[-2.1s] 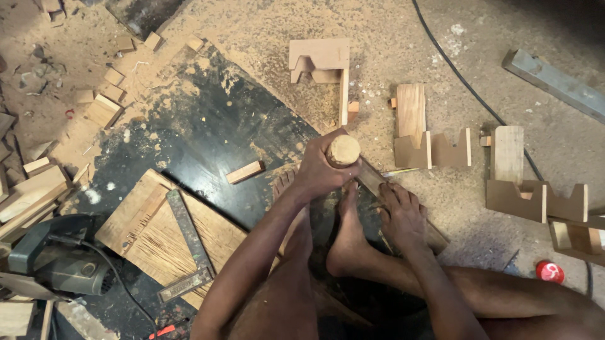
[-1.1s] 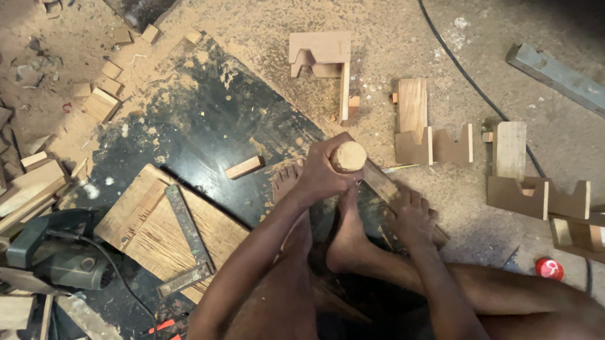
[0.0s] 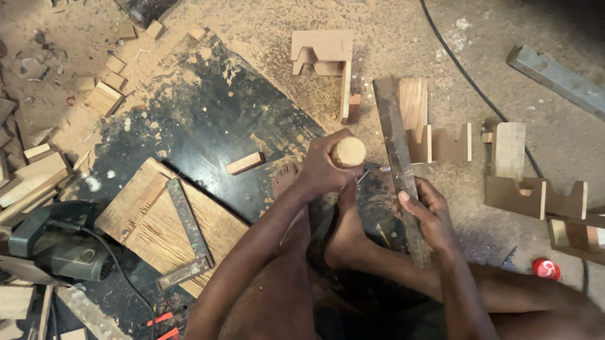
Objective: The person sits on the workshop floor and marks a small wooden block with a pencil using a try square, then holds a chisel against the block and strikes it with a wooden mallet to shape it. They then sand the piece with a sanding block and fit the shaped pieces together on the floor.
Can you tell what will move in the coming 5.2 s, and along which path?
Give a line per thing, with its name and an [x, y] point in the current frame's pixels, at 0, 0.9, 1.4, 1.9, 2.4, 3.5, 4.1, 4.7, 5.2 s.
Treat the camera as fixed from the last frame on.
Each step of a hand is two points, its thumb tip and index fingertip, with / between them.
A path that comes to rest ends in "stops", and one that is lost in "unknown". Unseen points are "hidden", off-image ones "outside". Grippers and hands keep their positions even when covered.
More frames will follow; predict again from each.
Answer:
wooden-handled chisel: [348, 154] [335, 157] [332, 155] [336, 148] [342, 150] [265, 165] [264, 171] [264, 158] [333, 142]
dark wooden mallet stick: [402, 170] [375, 156] [373, 156] [561, 158] [457, 124] [413, 185] [413, 185] [412, 187] [412, 191]
left hand: [362, 168]/[355, 156] [363, 164]/[347, 134] [356, 158]/[349, 141] [353, 160]/[347, 144] [357, 160]/[350, 149] [315, 183]/[311, 173] [310, 169]/[309, 169] [312, 154]/[310, 142] [360, 155]/[348, 145]
right hand: [401, 195]/[398, 183] [417, 211]/[421, 161] [426, 206]/[430, 167] [422, 195]/[446, 150] [439, 206]/[508, 126] [399, 228]/[435, 167] [399, 231]/[434, 171] [399, 232]/[432, 172] [400, 237]/[433, 179]

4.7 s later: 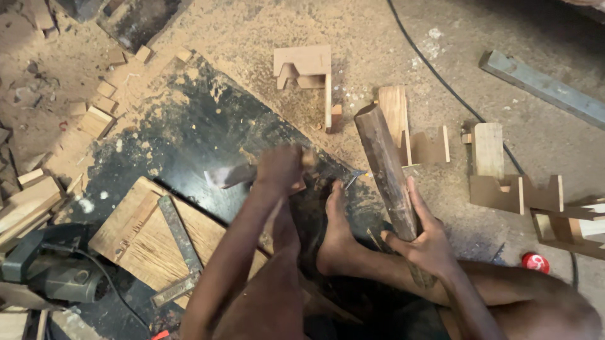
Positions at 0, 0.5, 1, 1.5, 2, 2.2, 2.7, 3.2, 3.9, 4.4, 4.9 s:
wooden-handled chisel: [253, 172] [313, 152] [315, 154] [310, 159] [298, 156] [304, 156] [304, 157] [292, 164] [308, 159] stops
dark wooden mallet stick: [394, 192] [395, 195] [391, 196] [387, 188] [354, 164] [528, 152] [491, 122] [337, 172] [391, 152] [456, 124] [511, 141]
left hand: [300, 165]/[297, 154] [341, 164]/[329, 155] [336, 166]/[327, 159] [330, 170]/[323, 162] [322, 168]/[316, 156] [321, 168]/[315, 161] [322, 170]/[317, 162] [317, 169]/[308, 151] [324, 170]/[319, 163] [327, 172]/[322, 165] [326, 176]/[323, 166]
right hand: [385, 236]/[412, 176] [387, 241]/[414, 182] [384, 241]/[410, 183] [390, 240]/[410, 180] [400, 224]/[387, 166] [422, 201]/[438, 161] [376, 199]/[385, 155] [390, 231]/[366, 171] [389, 216]/[422, 150] [394, 210]/[416, 163] [381, 211]/[395, 155]

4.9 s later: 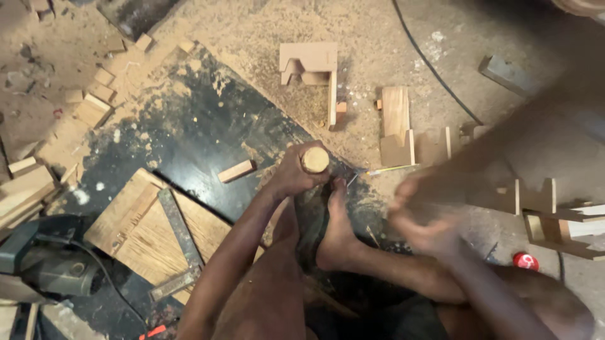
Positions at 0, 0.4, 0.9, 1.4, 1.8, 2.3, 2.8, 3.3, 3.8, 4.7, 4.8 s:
wooden-handled chisel: [315, 161] [314, 161] [301, 161] [267, 143] [309, 159] [273, 142] [226, 177] [226, 182] stops
dark wooden mallet stick: [515, 146] [518, 140] [353, 172] [371, 162] [380, 157] [369, 164] [366, 185] [366, 184] [367, 186] [370, 186] [453, 270]
small reddish wooden block: hidden hidden hidden [300, 174] [300, 174] [300, 174] [300, 174] [300, 174] [300, 173] [294, 161] [296, 165]
left hand: [330, 174]/[327, 164] [329, 174]/[325, 165] [319, 169]/[314, 147] [294, 141]/[283, 137] [324, 169]/[317, 162] [300, 142]/[290, 136] [276, 166]/[262, 152] [297, 170]/[292, 157] [296, 171]/[290, 160] [293, 167]/[280, 139] [284, 177]/[279, 143]
right hand: [385, 210]/[400, 156] [386, 205]/[400, 169] [393, 230]/[379, 172] [381, 212]/[392, 157] [378, 211]/[398, 156] [374, 213]/[389, 156] [362, 218]/[374, 177] [361, 216]/[374, 179] [365, 215]/[374, 180] [362, 208]/[372, 180] [358, 192]/[365, 169]

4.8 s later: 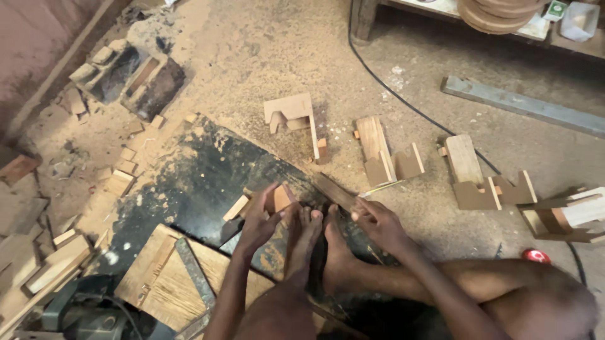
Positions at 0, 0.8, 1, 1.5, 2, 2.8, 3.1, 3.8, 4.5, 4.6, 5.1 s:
dark wooden mallet stick: [348, 201] [348, 201] [348, 201] [348, 201] [348, 201] [348, 201] [348, 201] [348, 201] [358, 214] stops
small reddish wooden block: [283, 197] [345, 258] [370, 296] [391, 327] [387, 302] [354, 281] [337, 273] [309, 247] [294, 214] stops
left hand: [284, 213]/[275, 184] [307, 236]/[331, 199] [318, 253]/[344, 208] [326, 288]/[357, 217] [331, 275]/[356, 222] [312, 261]/[329, 223] [301, 250]/[312, 216] [312, 270]/[311, 213] [282, 221]/[280, 206] [282, 220]/[279, 208] [287, 228]/[282, 218]
right hand: [354, 216]/[357, 194] [335, 231]/[325, 189] [347, 256]/[338, 200] [365, 246]/[348, 230] [375, 234]/[356, 229] [370, 238]/[352, 241] [362, 240]/[343, 241] [338, 243]/[323, 255] [374, 233]/[381, 212] [374, 240]/[382, 214] [371, 246]/[380, 219]

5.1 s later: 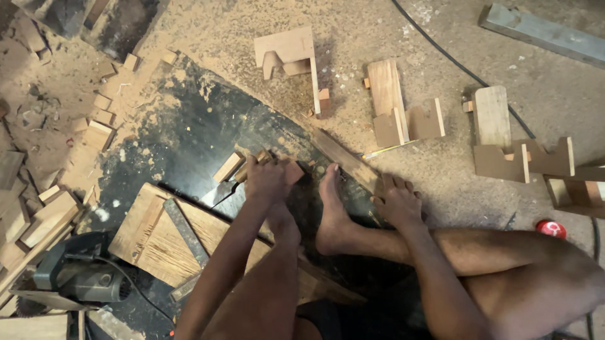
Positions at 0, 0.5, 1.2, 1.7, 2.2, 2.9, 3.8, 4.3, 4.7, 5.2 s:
wooden-handled chisel: [233, 182] [244, 170] [225, 142] [290, 147] [285, 149] hidden [274, 167] [276, 152] stops
dark wooden mallet stick: [359, 171] [359, 171] [362, 174] [369, 179] [357, 159] [315, 171] [314, 164] [327, 131] [324, 124] [305, 162]
left hand: [285, 182]/[280, 170] [251, 178]/[240, 162] [246, 151]/[232, 135] [318, 151]/[307, 144] [312, 152]/[302, 145] [311, 166]/[299, 147] [302, 162]/[289, 137] [303, 156]/[295, 151] [305, 159]/[297, 152] [304, 162]/[300, 153]
right hand: [373, 202]/[386, 175] [371, 204]/[385, 176] [371, 204]/[387, 179] [368, 200]/[386, 168] [369, 195]/[381, 157] [360, 217]/[356, 170] [356, 210]/[342, 158] [363, 202]/[365, 136] [358, 204]/[365, 138] [349, 205]/[332, 149]

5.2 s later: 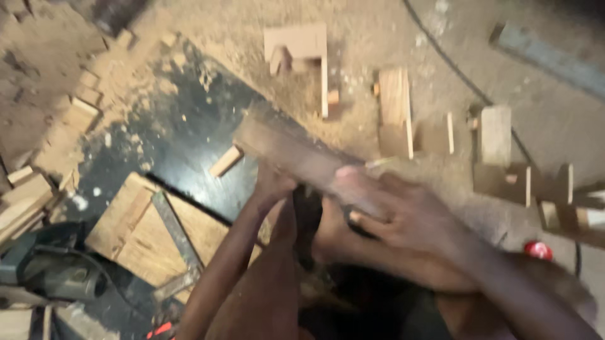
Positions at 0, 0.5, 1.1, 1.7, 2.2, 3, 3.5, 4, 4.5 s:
wooden-handled chisel: [282, 157] [276, 159] [281, 148] [288, 154] [302, 153] [305, 161] [299, 165] [291, 169] [288, 166]
dark wooden mallet stick: [317, 167] [327, 159] [346, 142] [345, 155] [352, 154] [354, 153] [341, 165] [335, 173] [357, 189]
left hand: [308, 164]/[304, 154] [307, 168]/[300, 151] [306, 155]/[298, 149] [311, 160]/[305, 148] [322, 164]/[315, 152] [325, 168]/[316, 161] [324, 171]/[321, 154] [315, 173]/[305, 148] [308, 174]/[302, 154]
right hand: [358, 216]/[349, 158] [368, 219]/[357, 157] [374, 219]/[386, 152] [368, 222]/[374, 157] [373, 217]/[381, 151] [374, 216]/[382, 150] [377, 221]/[364, 163] [366, 229]/[360, 166] [370, 232]/[364, 179]

